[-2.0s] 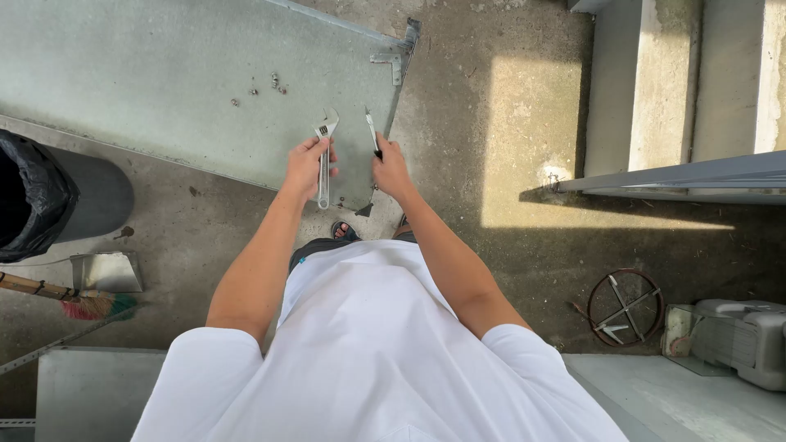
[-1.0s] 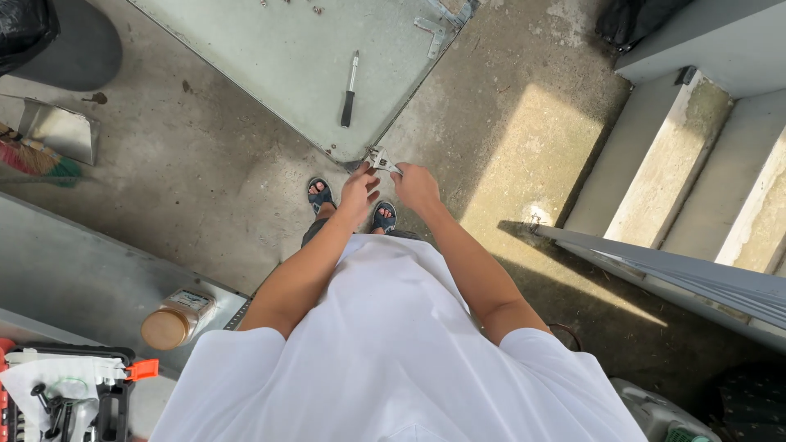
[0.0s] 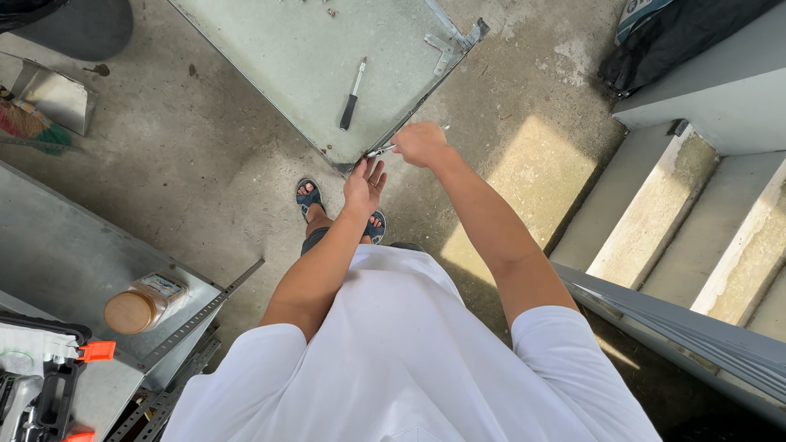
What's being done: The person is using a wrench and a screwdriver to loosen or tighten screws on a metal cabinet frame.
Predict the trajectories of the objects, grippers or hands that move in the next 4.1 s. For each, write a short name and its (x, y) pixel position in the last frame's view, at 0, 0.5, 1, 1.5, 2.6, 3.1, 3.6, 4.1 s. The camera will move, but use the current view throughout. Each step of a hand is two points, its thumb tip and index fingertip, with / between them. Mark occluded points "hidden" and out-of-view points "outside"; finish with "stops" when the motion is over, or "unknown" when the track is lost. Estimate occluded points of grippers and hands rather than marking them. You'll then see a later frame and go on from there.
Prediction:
silver adjustable wrench: (405, 141) (400, 173) (373, 195) (364, 200) (396, 101) stops
left hand: (363, 161)/(368, 156) (364, 159)/(370, 158) (366, 166)/(369, 168) (352, 170)/(359, 166) (319, 120)/(333, 123) (326, 135)/(332, 137) (319, 132)/(327, 137) (313, 126)/(317, 135)
right hand: (395, 152)/(399, 150) (397, 175)/(398, 184) (373, 184)/(365, 184) (361, 185)/(355, 182) (373, 134)/(382, 144) (374, 147)/(379, 165) (376, 148)/(371, 162) (370, 146)/(367, 158)

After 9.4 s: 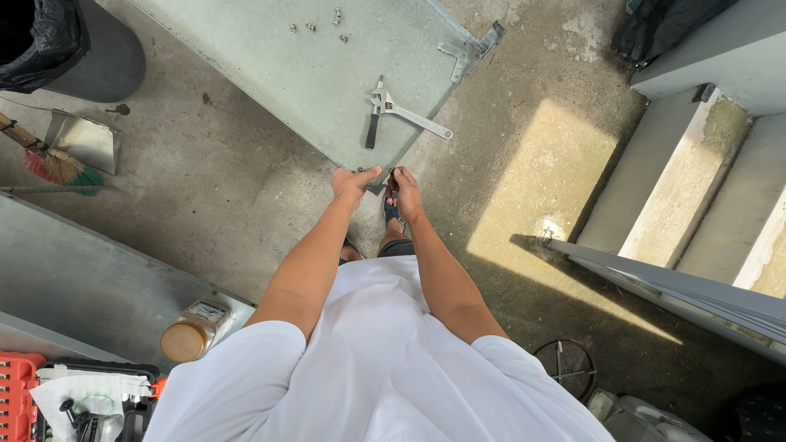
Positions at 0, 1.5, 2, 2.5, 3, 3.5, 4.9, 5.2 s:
black-handled screwdriver: (375, 114) (364, 105) (413, 132) (429, 182) (431, 197) stops
left hand: (379, 168)/(368, 173) (368, 133)/(350, 121) (411, 166)/(406, 156) (431, 188)/(428, 184) (396, 178)/(400, 169) (402, 181)/(405, 174) stops
right hand: (397, 167)/(392, 178) (398, 160)/(407, 150) (411, 150)/(403, 141) (426, 192)/(430, 188) (432, 200)/(432, 197) (431, 201)/(430, 200) (435, 194)/(433, 191) (434, 196)/(427, 196)

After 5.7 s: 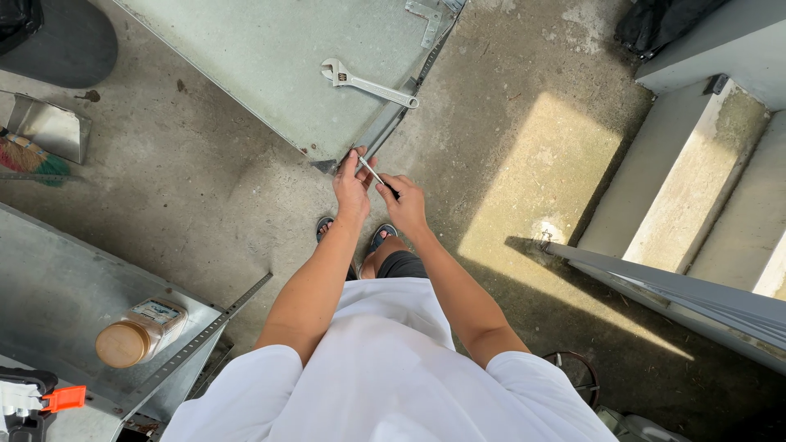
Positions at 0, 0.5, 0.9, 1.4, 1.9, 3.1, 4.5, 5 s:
black-handled screwdriver: (378, 179) (377, 182) (382, 185) (381, 177) (376, 158) (273, 75) (299, 106) (299, 106)
small bolt with nut: hidden hidden hidden hidden hidden (297, 84) (351, 87) (338, 82)
left hand: (351, 153)/(359, 148) (351, 154)/(362, 148) (355, 151)/(361, 147) (350, 151)/(357, 146) (332, 97)/(343, 93) (261, 66)/(263, 65) (308, 73)/(310, 64) (290, 69)/(282, 69)
right hand: (378, 185)/(379, 175) (380, 184)/(370, 181) (389, 179)/(374, 181) (377, 184)/(378, 172) (370, 167)/(376, 152) (265, 84)/(270, 57) (321, 66)/(314, 53) (303, 51)/(320, 87)

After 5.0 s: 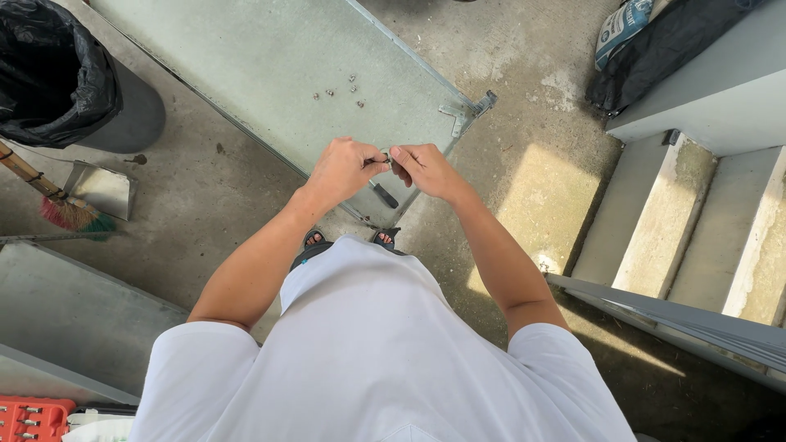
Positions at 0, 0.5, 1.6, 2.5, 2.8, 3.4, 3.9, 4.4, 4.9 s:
black-handled screwdriver: (376, 187) (376, 187) (376, 184) (389, 164) (415, 178) (480, 222) (471, 225) (468, 229) (463, 227)
small bolt with nut: (387, 158) (378, 165) (366, 109) stops
left hand: (387, 168)/(379, 167) (378, 172)/(368, 172) (371, 187)/(377, 179) (398, 168)/(392, 163) (422, 183)/(419, 172) (460, 195)/(449, 189) (464, 202)/(446, 198) (460, 202)/(446, 204) (460, 203)/(444, 210)
right hand: (390, 152)/(399, 176) (380, 157)/(381, 166) (413, 218)/(415, 217) (442, 182)/(442, 166) (479, 164)/(491, 153) (486, 231)/(487, 221) (474, 231)/(474, 223) (475, 227)/(467, 224) (464, 233)/(463, 229)

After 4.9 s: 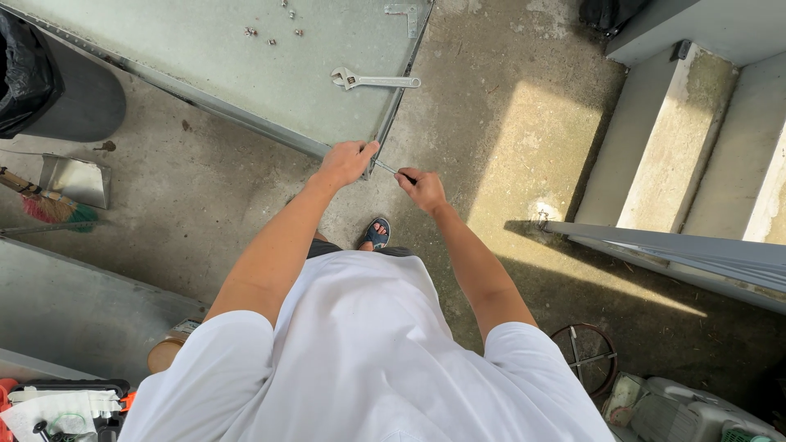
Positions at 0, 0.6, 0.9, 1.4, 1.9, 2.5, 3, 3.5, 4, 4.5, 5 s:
silver adjustable wrench: (377, 81) (377, 81) (371, 101) (348, 106) (362, 136) (358, 146) (375, 145) (379, 158) (376, 153) (397, 144) (400, 140)
black-handled screwdriver: (398, 173) (392, 179) (389, 185) (392, 185) (396, 193) (389, 192) (394, 192) (398, 194) (392, 199) (413, 198) (415, 203)
left hand: (375, 144)/(366, 155) (365, 115)/(362, 95) (361, 99)/(362, 90) (348, 111)/(348, 108) (360, 140)/(360, 133) (358, 144)/(358, 140) (376, 153)/(374, 153) (383, 161)/(379, 163) (386, 152)/(379, 158) (403, 144)/(388, 152) (411, 139)/(394, 157)
right hand: (395, 179)/(397, 175) (390, 176)/(390, 190) (386, 184)/(385, 197) (387, 182)/(388, 186) (388, 191)/(395, 192) (381, 187)/(387, 190) (386, 189)/(393, 191) (386, 191)/(395, 195) (388, 200)/(388, 198) (405, 200)/(418, 205) (414, 202)/(405, 212)

